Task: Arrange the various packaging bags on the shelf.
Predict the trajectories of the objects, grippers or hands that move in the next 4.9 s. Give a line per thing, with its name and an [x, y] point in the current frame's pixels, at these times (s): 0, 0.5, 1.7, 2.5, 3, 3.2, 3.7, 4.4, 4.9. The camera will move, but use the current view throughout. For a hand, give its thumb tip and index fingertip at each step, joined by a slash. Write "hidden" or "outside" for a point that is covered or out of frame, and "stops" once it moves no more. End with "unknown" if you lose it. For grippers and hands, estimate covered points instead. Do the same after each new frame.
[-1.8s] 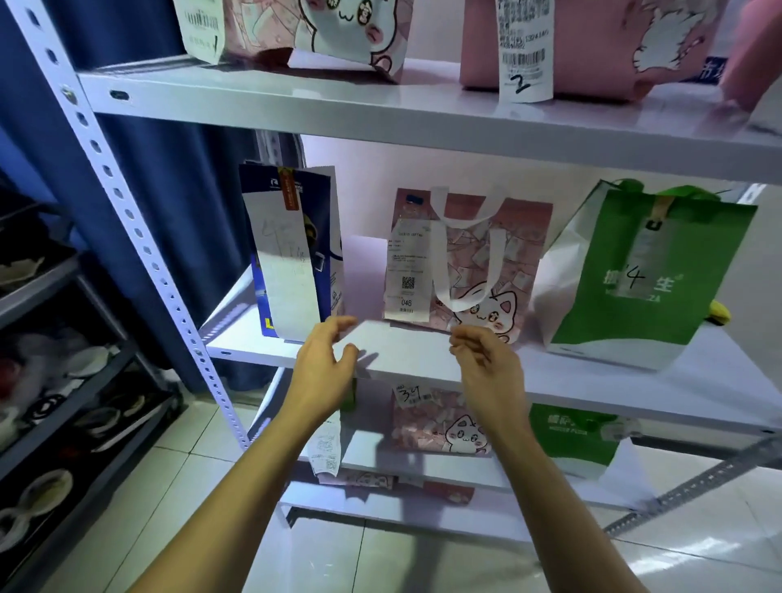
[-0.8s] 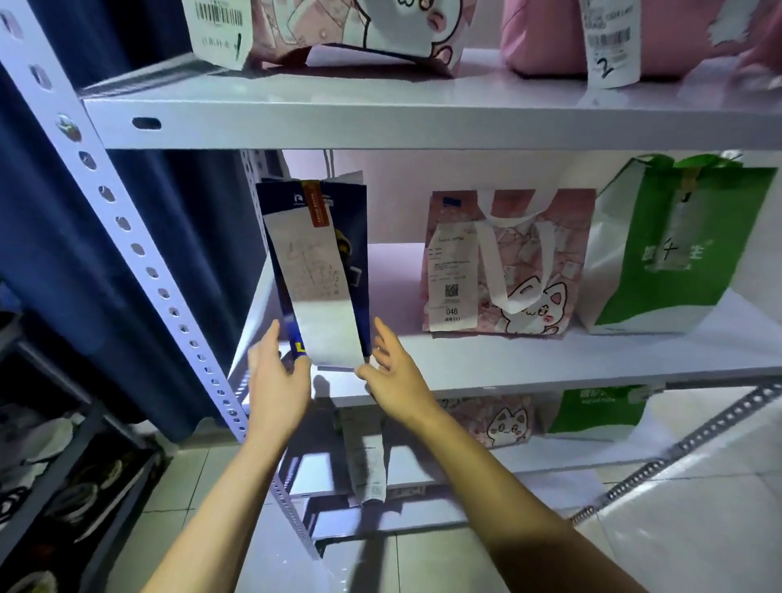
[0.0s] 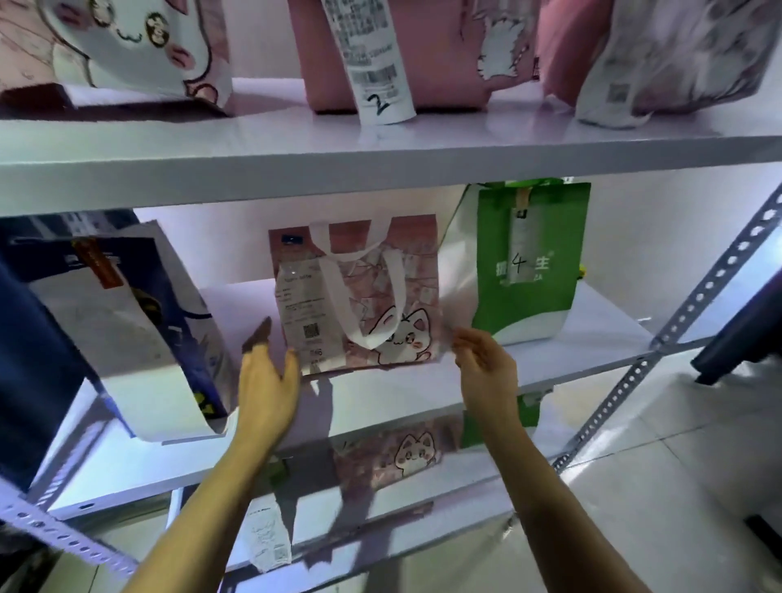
pink cat-print bag with receipt 046: [359, 296] [367, 303] [397, 343] [565, 315] [584, 288] [570, 280] [522, 266] [532, 266] [532, 257]
green pizza bag marked 14: [525, 263] [524, 263] [488, 231] [488, 231] [443, 251] [433, 256] [385, 289] [367, 291] [397, 289]
left hand: [292, 342]/[277, 320] [294, 326]/[300, 324] [307, 367]/[326, 376] [359, 308]/[363, 292] [374, 274]/[373, 271] [364, 281]/[366, 275] [327, 314]/[328, 303] [328, 324]/[325, 313] [343, 417]/[337, 394]
right hand: [467, 345]/[460, 330] [568, 293]/[581, 284] [494, 283]/[477, 288] [640, 295]/[634, 298] [652, 267]/[646, 266] [632, 262]/[625, 260] [580, 250]/[575, 247] [596, 277]/[602, 273] [519, 376]/[514, 356]

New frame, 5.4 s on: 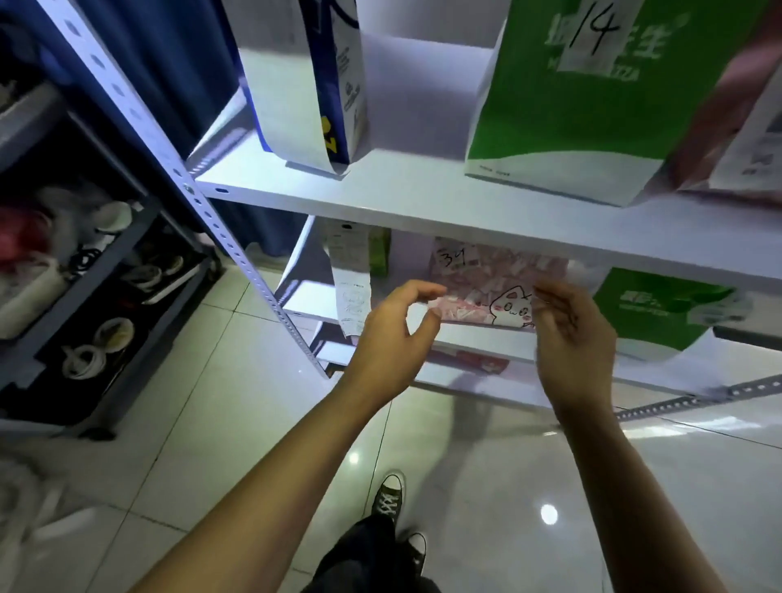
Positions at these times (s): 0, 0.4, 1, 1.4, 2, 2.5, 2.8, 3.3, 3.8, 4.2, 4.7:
pink cat-print bag with receipt 046: [739, 128] [739, 128] [739, 128] [739, 128] [739, 128] [739, 128] [739, 128] [739, 128] outside outside outside
pink cat-print bag marked 329: [491, 284] [491, 284] [493, 274] [493, 278] [482, 334] [522, 388] [618, 377] outside outside outside outside
left hand: [433, 312]/[445, 294] [403, 364]/[414, 348] [424, 309]/[424, 285] [436, 302]/[436, 284] [414, 354]/[417, 333] [433, 366]/[451, 361] [499, 331]/[526, 324] [689, 189]/outside [722, 198]/outside [722, 202]/[762, 174] [766, 183]/outside
right hand: [536, 312]/[532, 287] [473, 355]/[468, 337] [521, 305]/[543, 282] [534, 305]/[546, 286] [545, 372]/[548, 367] [629, 422]/[633, 424] [777, 430]/outside outside outside outside outside

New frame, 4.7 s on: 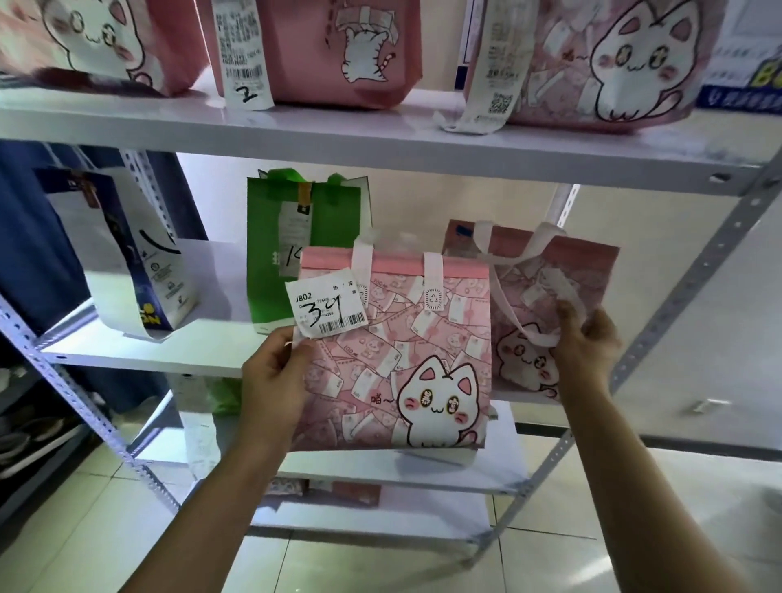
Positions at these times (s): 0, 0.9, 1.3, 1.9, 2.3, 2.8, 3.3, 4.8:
pink cat-print bag with receipt 046: [538, 312] [637, 450] [646, 531] [538, 451] [507, 445] [502, 436] [455, 432] [306, 418]
pink cat-print bag marked 329: [393, 350] [392, 342] [449, 290] [473, 297] [485, 287] [491, 283] [492, 286] hidden
left hand: [310, 341]/[317, 329] [332, 313]/[339, 309] [397, 276]/[401, 272] [415, 297]/[408, 296] [424, 287]/[420, 283] [424, 280]/[418, 278] [340, 394]/[352, 392] [236, 439]/[240, 413]
right hand: [567, 301]/[565, 312] [725, 482]/[714, 486] [751, 560]/[745, 548] [619, 463]/[613, 455] [579, 444]/[571, 440] [566, 427]/[558, 423] [501, 420]/[494, 418] [325, 427]/[331, 421]

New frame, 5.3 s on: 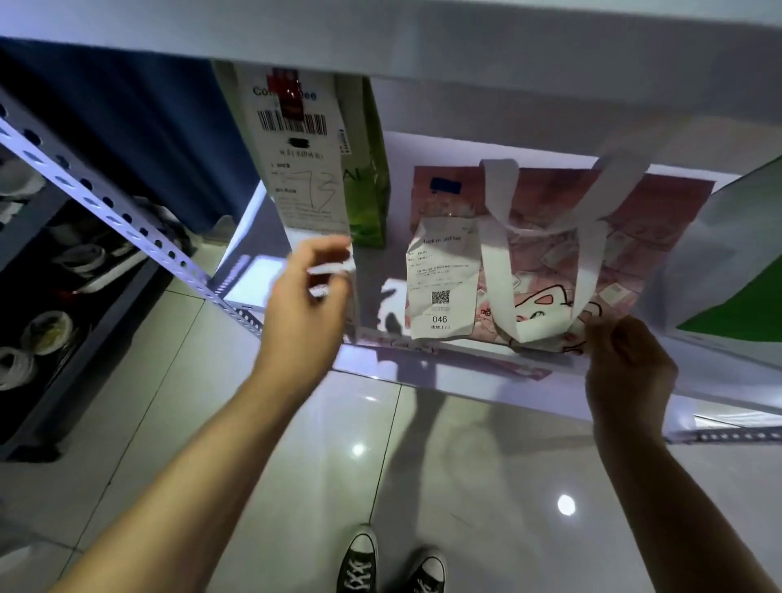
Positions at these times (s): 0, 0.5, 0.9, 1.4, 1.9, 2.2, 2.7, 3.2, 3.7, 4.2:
pink cat-print bag with receipt 046: [538, 259] [540, 252] [523, 233] [475, 184] [365, 155] [362, 148] [343, 146] stops
narrow light-green bag with long receipt: [312, 165] [313, 172] [305, 202] [218, 256] [219, 359] [242, 362] [345, 335] [520, 247] [560, 196] [556, 198]
left hand: [329, 265]/[335, 232] [288, 204]/[277, 180] [256, 206]/[265, 211] [161, 277]/[176, 281] [170, 376]/[185, 379] [197, 377]/[213, 378] [298, 338]/[309, 346] [427, 312]/[445, 287] [461, 291]/[483, 256] [477, 300]/[488, 251]
right hand: [594, 318]/[586, 320] [582, 308]/[584, 300] [564, 293]/[572, 290] [502, 257]/[505, 240] [399, 216]/[400, 212] [395, 218]/[401, 211] [399, 367]/[396, 347] [546, 290]/[539, 281] [570, 252]/[563, 237] [552, 280]/[544, 264]

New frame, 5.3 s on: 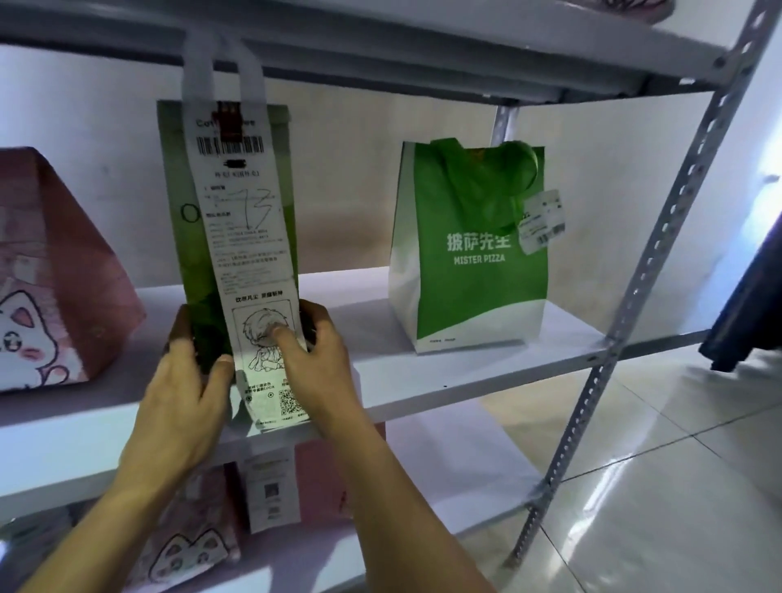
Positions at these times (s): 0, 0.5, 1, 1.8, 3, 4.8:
narrow light-green bag with long receipt: [238, 245] [258, 320] stops
green Mister Pizza bag with small tag: [474, 247] [474, 247] [474, 247] [583, 283] [541, 508] hidden
left hand: [226, 355]/[217, 324] [214, 354]/[190, 310] [396, 340]/[384, 283] [480, 377]/[496, 340] [477, 546]/[499, 543] unknown
right hand: [273, 325]/[281, 304] [369, 324]/[379, 296] [541, 283]/[566, 270] [662, 348]/[640, 334] [594, 566]/[576, 553] unknown

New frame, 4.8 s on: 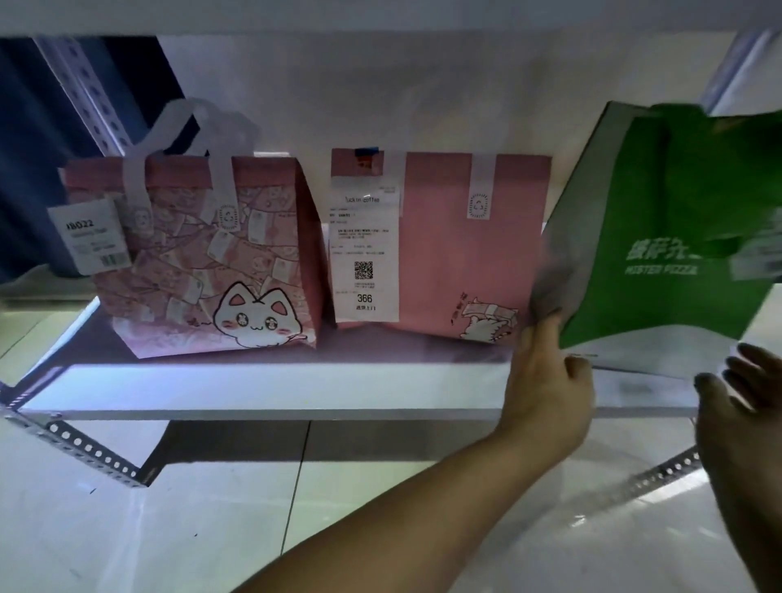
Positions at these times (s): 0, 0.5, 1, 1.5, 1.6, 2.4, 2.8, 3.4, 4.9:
green Mister Pizza bag with small tag: hidden [677, 234] [677, 234] [677, 234] [677, 234] [677, 234] [677, 234] [677, 234] [696, 243]
plain pink bag with receipt 366: [437, 245] [437, 245] [421, 250] [415, 295] [408, 314] hidden hidden hidden outside

